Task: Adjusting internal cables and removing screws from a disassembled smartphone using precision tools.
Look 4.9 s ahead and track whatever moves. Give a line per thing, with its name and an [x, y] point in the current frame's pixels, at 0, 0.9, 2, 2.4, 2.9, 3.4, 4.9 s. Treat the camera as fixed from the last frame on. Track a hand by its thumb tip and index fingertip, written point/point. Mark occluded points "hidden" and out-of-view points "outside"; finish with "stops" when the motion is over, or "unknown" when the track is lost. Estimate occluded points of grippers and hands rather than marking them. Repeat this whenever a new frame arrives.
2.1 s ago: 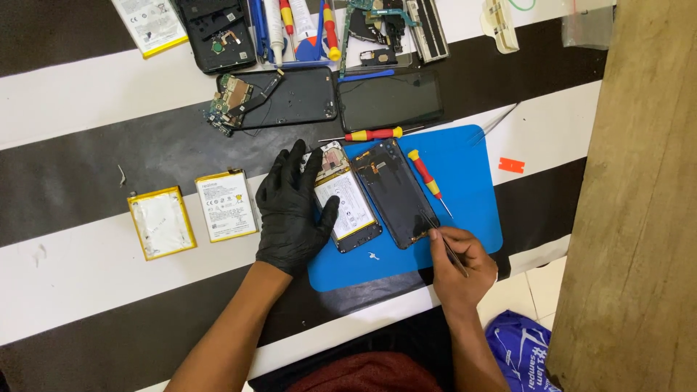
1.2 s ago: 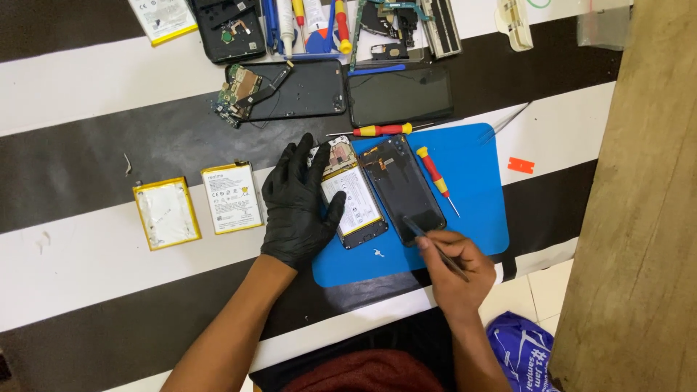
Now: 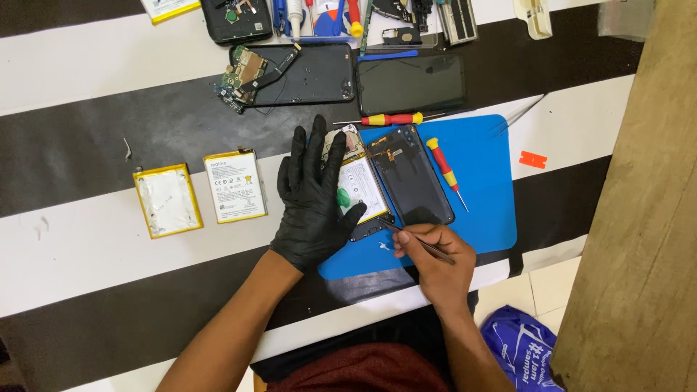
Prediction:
metal tweezers: [419, 242] [420, 242] [430, 248] [501, 239] [472, 226] [471, 225] [427, 244]
left hand: [365, 204]/[342, 135] [379, 217]/[374, 140] [377, 210]/[362, 127] [379, 213]/[363, 133] [378, 202]/[362, 139] [378, 203]/[362, 139] [381, 209]/[362, 141]
right hand: [399, 232]/[408, 250] [400, 233]/[408, 247] [417, 240]/[428, 253] [482, 231]/[494, 238] [456, 211]/[464, 227] [456, 211]/[463, 226] [406, 236]/[416, 243]

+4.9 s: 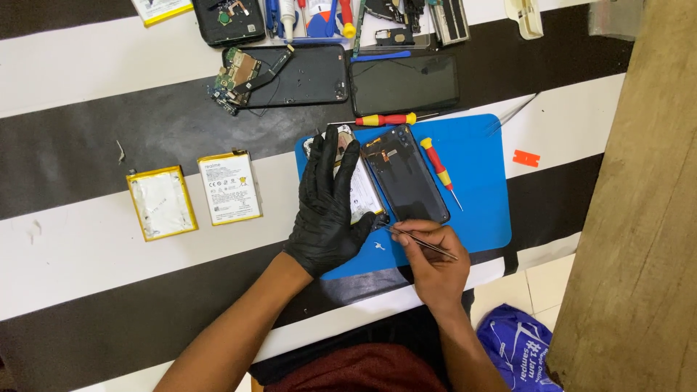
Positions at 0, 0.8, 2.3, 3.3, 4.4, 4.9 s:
metal tweezers: [423, 243] [422, 242] [460, 161] [461, 168] stops
red and yellow precision screwdriver: [440, 170] [440, 170] [440, 170] [430, 212] [417, 221] [405, 228]
left hand: [377, 208]/[356, 141] [386, 213]/[361, 144] [385, 218]/[360, 142] [353, 185]/[342, 132] [371, 214]/[364, 146] [371, 215]/[365, 146]
right hand: [401, 235]/[411, 242] [401, 235]/[410, 241] [459, 178]/[470, 164] [422, 218]/[471, 193] [410, 227]/[448, 218] [406, 231]/[430, 228]

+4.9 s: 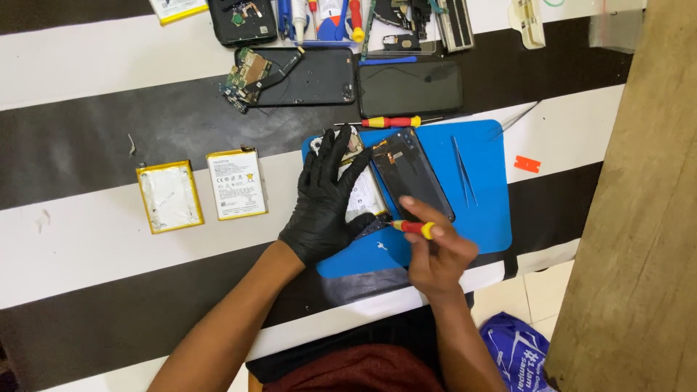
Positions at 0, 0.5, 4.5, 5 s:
right hand: [409, 230]/[433, 227] [393, 237]/[427, 237] [402, 218]/[434, 209] [398, 227]/[425, 213]

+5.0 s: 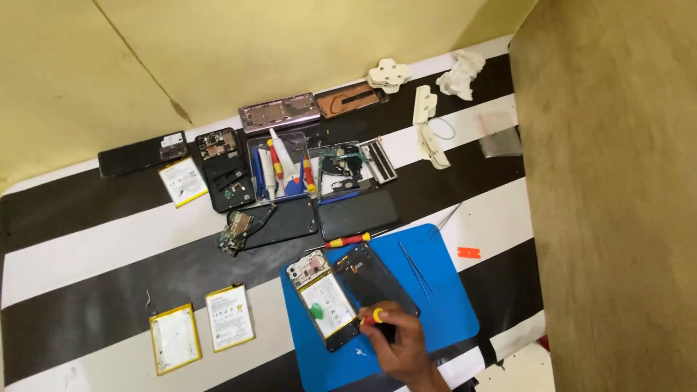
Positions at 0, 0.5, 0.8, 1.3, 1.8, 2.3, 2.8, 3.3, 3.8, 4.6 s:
red and yellow precision screwdriver: [369, 318] [377, 329] [376, 327] [368, 329] [376, 325] [374, 324] [374, 328] [376, 328] [372, 332] [377, 326]
right hand: [367, 328]/[381, 312] [366, 338]/[385, 329] [367, 333]/[388, 329] [364, 338]/[378, 332] [370, 327]/[388, 325] [370, 325]/[383, 322] [367, 330]/[385, 332] [364, 326]/[389, 331] [368, 335]/[383, 335] [375, 326]/[393, 325]

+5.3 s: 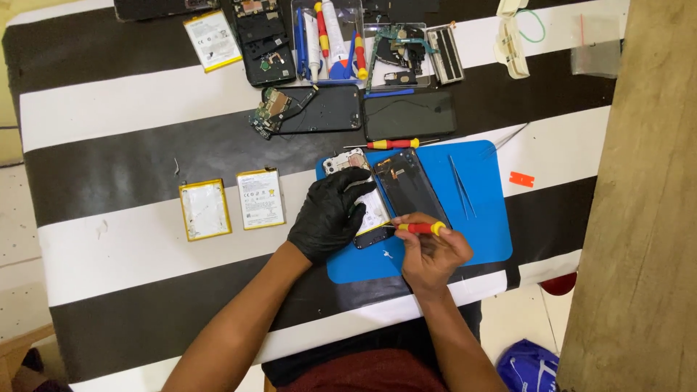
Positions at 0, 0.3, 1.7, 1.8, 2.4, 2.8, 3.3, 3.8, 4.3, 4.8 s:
red and yellow precision screwdriver: [415, 228] [414, 227] [402, 232] [402, 231] [397, 234] [395, 234] [402, 226] stops
right hand: [402, 228]/[439, 228] [401, 226]/[435, 226] [393, 237]/[413, 237] [391, 236]/[416, 237] [393, 240]/[406, 242] [389, 236]/[402, 239] [398, 230]/[417, 227] [394, 229]/[415, 224] [399, 228]/[419, 221] [401, 226]/[419, 223]

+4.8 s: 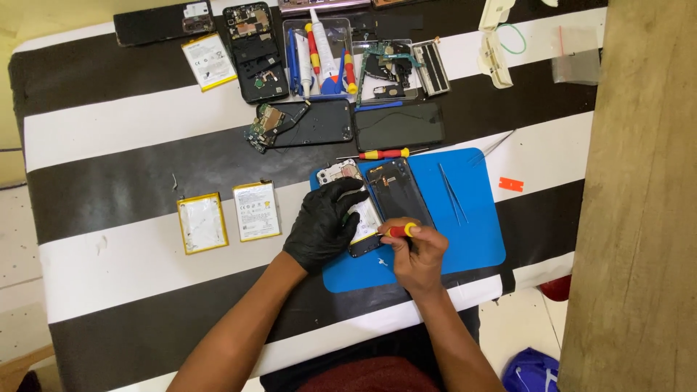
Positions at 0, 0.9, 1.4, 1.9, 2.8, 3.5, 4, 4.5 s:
red and yellow precision screwdriver: [395, 232] [391, 231] [391, 227] [395, 232] [403, 218] [461, 203] [445, 201] [445, 201]
left hand: [356, 212]/[368, 191] [356, 212]/[366, 194] [357, 212]/[367, 194] [357, 212]/[367, 194] [357, 213]/[369, 192] [325, 203]/[338, 186] [330, 206]/[334, 184] [345, 216]/[324, 172]
right hand: [393, 232]/[409, 228] [387, 235]/[404, 228] [387, 233]/[401, 222] [392, 234]/[407, 231] [397, 225]/[422, 208] [456, 224]/[472, 196] [497, 210]/[499, 208] [428, 237]/[442, 214]

